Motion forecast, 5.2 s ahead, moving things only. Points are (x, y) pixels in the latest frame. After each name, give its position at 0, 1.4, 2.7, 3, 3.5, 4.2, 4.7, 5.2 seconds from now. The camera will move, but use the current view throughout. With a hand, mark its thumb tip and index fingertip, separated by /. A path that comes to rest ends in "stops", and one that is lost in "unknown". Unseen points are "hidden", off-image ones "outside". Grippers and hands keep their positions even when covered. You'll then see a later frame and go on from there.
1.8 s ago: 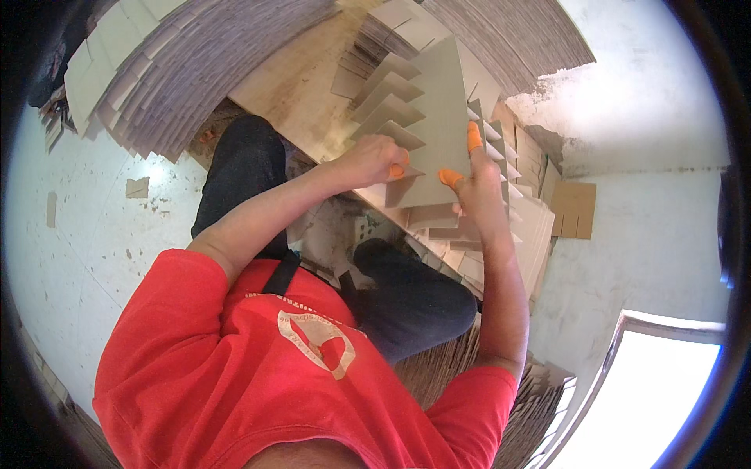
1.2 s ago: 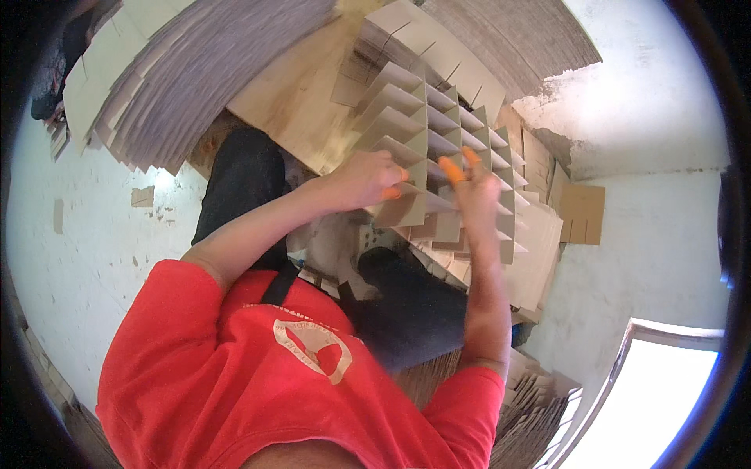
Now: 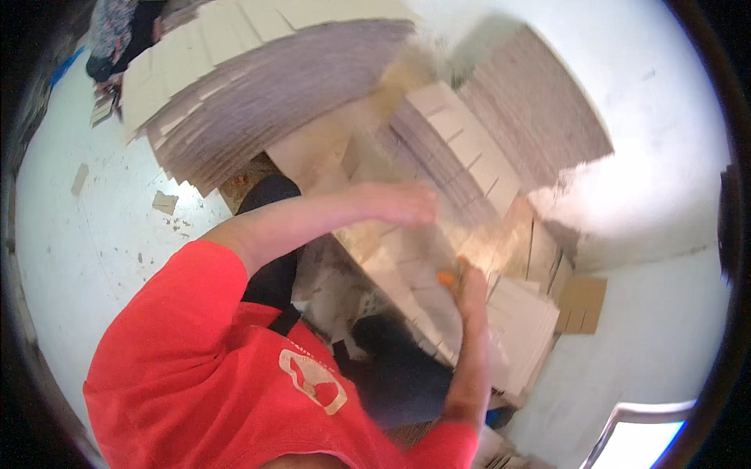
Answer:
assembled cardboard divider grid: (411, 246) (243, 19) (330, 31) (330, 31) (330, 31) (330, 31) hidden hidden
slotted cardboard sheet: (520, 331) (507, 328) (502, 332) (504, 335) (531, 275) (531, 242) (522, 260) (526, 255)
left hand: (421, 224)/(426, 220) (240, 41)/(258, 19) (330, 207)/(339, 191) (333, 208)/(338, 193) (413, 232)/(421, 212) (458, 180)/(453, 180) (456, 176)/(465, 171) (476, 179)/(481, 176)
right hand: (441, 275)/(456, 264) (504, 359)/(523, 360) (496, 360)/(519, 362) (506, 367)/(521, 371) (546, 335)/(548, 324) (524, 290)/(524, 281) stops

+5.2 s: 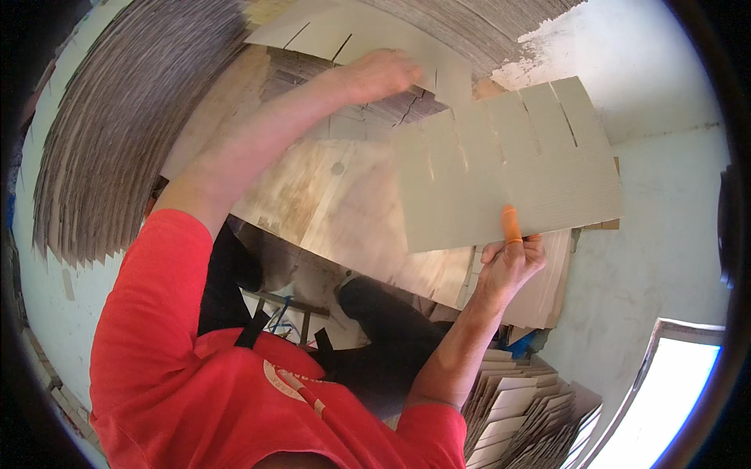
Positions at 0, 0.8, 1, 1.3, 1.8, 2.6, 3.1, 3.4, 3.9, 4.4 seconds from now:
slotted cardboard sheet: (505, 166) (524, 158) (522, 153) (508, 151) (488, 149) (509, 146) (505, 141) (501, 144) (485, 141) (486, 140)
slotted cardboard sheet: (358, 41) (335, 82) (327, 109) (320, 163) (324, 186) (337, 192) (332, 223) (330, 233) (327, 248) (327, 247)
slotted cardboard sheet: hidden (364, 41) (364, 41) (364, 41) (364, 46) (332, 69) (320, 126) (324, 175) (325, 194) (327, 191)
left hand: (401, 82)/(407, 76) (386, 140)/(392, 128) (387, 173)/(394, 157) (387, 237)/(399, 214) (379, 86)/(382, 75) (400, 121)/(399, 115) (394, 163)/(395, 150) (396, 228)/(405, 212) (387, 87)/(391, 72) (390, 86)/(394, 79)
right hand: (513, 221)/(511, 213) (505, 232)/(507, 214) (497, 231)/(501, 212) (479, 221)/(485, 201) (467, 215)/(464, 201) (477, 216)/(476, 202) (470, 211)/(472, 193) (470, 209)/(473, 194) (449, 200)/(455, 195) (451, 205)/(454, 195)

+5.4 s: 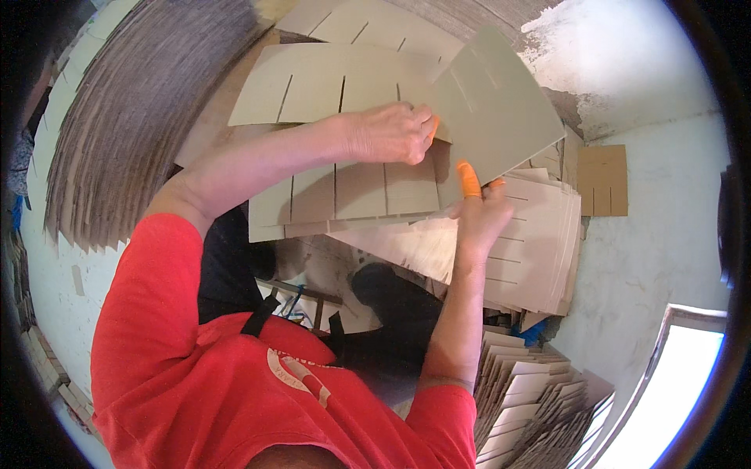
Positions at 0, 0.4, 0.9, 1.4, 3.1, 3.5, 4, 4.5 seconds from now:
slotted cardboard sheet: (493, 111) (496, 126) (489, 127) (489, 126) (488, 126) (490, 133) stops
slotted cardboard sheet: (340, 227) hidden hidden hidden hidden hidden hidden (359, 234)
slotted cardboard sheet: (340, 88) (358, 151) (358, 163) (357, 160) (362, 202) (363, 207) hidden hidden
slotted cardboard sheet: (373, 23) (373, 23) (373, 34) (365, 33) (349, 87) (355, 99) (372, 154) (383, 162)
left hand: (401, 144)/(418, 127) (431, 209)/(439, 171) (390, 76)/(394, 71) (401, 66)/(404, 62) (408, 133)/(428, 115) (410, 145)/(429, 129) (425, 230)/(427, 207) (403, 74)/(397, 58)
right hand: (464, 172)/(470, 173) (475, 179)/(481, 177) (468, 182)/(474, 176) (467, 186)/(475, 176) (475, 190)/(480, 174) (482, 189)/(488, 175) (486, 183)/(491, 177) (489, 201)/(496, 177)

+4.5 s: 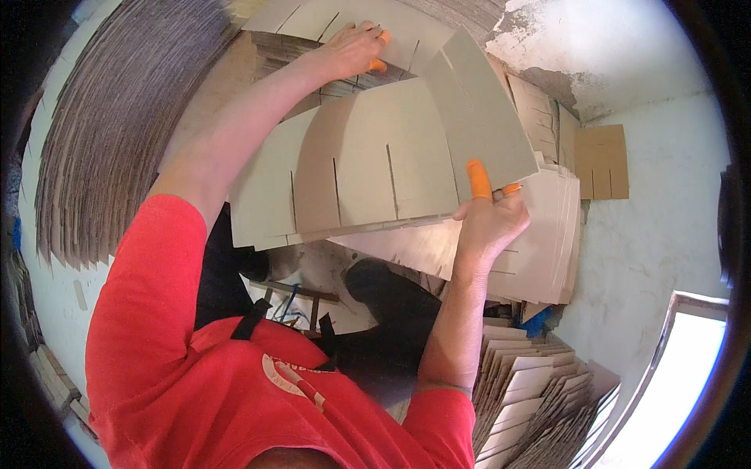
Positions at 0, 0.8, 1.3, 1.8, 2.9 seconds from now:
slotted cardboard sheet: (479, 115) (481, 115) (483, 118) (478, 111) (477, 184)
slotted cardboard sheet: (340, 233) (338, 234) (338, 234) (335, 233) (358, 267)
slotted cardboard sheet: (340, 158) (340, 160) (342, 161) (336, 180) (363, 194)
slotted cardboard sheet: (346, 21) (343, 17) (335, 34) (324, 61) (318, 194)
left hand: (383, 61)/(376, 45) (392, 42)/(403, 34) (400, 63)/(418, 51) (405, 91)/(425, 74) (295, 251)/(297, 177)
right hand: (479, 191)/(486, 165) (478, 172)/(484, 165) (474, 177)/(483, 166) (467, 164)/(527, 143) (502, 152)/(514, 111)

